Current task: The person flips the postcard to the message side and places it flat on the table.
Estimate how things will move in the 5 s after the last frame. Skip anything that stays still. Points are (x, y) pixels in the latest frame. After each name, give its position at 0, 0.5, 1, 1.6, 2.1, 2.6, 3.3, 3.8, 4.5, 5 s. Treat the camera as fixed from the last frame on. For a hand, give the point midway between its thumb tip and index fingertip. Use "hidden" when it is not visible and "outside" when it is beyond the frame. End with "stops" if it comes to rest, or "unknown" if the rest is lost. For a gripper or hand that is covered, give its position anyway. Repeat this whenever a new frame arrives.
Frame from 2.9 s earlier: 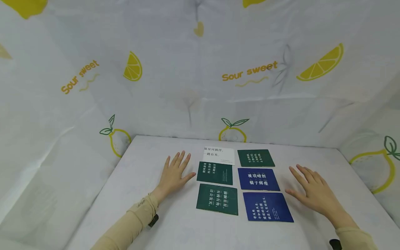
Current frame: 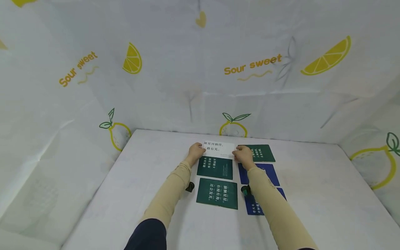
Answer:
white postcard with black text: (219, 150) (219, 150) (220, 146) (217, 141) (219, 137) (218, 139) (218, 147) stops
left hand: (208, 148) (208, 148) (210, 145) (209, 139) (209, 136) (211, 142) (209, 151) (208, 152) (208, 151) (210, 149)
right hand: (240, 151) (240, 151) (241, 148) (239, 142) (238, 137) (238, 143) (238, 152) (237, 154) (239, 152) (238, 149)

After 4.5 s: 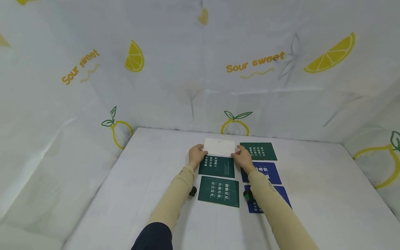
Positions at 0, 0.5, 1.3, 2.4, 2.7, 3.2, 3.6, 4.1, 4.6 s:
green postcard with white text and fine print: (217, 166) (217, 166) (217, 166) (216, 166) (217, 166) (217, 167) (218, 165) (219, 162) (221, 157)
left hand: (209, 149) (212, 147) (213, 151) (210, 164) (209, 163) (207, 162) (205, 164) (206, 162) (206, 156)
right hand: (240, 151) (239, 147) (239, 150) (235, 165) (236, 166) (237, 166) (240, 167) (243, 163) (245, 158)

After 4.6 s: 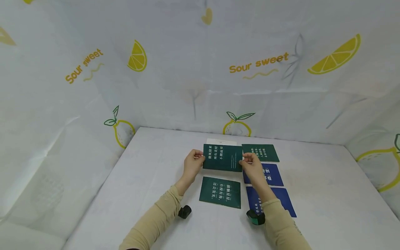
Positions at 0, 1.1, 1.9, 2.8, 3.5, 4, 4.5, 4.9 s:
green postcard with white text and fine print: (223, 158) (222, 155) (220, 159) (219, 166) stops
left hand: (208, 156) (208, 151) (209, 158) (210, 166) (210, 166) (210, 166) (208, 167) (207, 173)
right hand: (247, 159) (248, 157) (244, 162) (240, 170) (240, 170) (240, 171) (239, 171) (241, 177)

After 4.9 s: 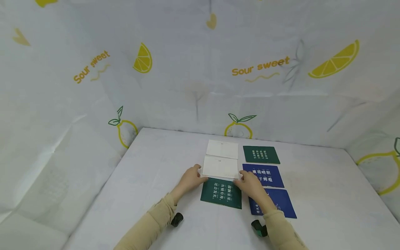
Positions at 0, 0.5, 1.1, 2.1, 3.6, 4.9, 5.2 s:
green postcard with large white text: (221, 192) (221, 192) (220, 192) (222, 186) (220, 169) (219, 185) (218, 187)
left hand: (209, 174) (209, 180) (209, 181) (208, 182) (204, 167) (207, 179) (207, 184)
right hand: (242, 178) (240, 185) (241, 186) (246, 182) (246, 171) (239, 185) (239, 188)

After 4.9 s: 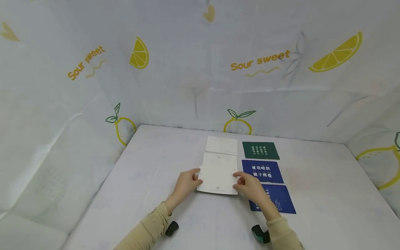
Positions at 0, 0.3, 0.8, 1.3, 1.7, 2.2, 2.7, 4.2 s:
left hand: (206, 177) (206, 181) (207, 184) (206, 189) (205, 188) (206, 188) (206, 183) (255, 193)
right hand: (239, 182) (238, 185) (239, 187) (240, 189) (239, 189) (239, 188) (239, 185) (290, 193)

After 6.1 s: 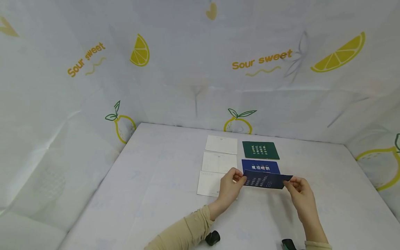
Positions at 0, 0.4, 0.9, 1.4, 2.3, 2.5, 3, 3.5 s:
blue postcard with white text: (267, 181) (268, 179) (268, 181) (267, 192) stops
left hand: (250, 178) (250, 175) (254, 183) (255, 193) (252, 198) (253, 199) (252, 197) (255, 182)
right hand: (293, 182) (298, 181) (296, 184) (292, 196) (289, 200) (289, 199) (289, 199) (290, 190)

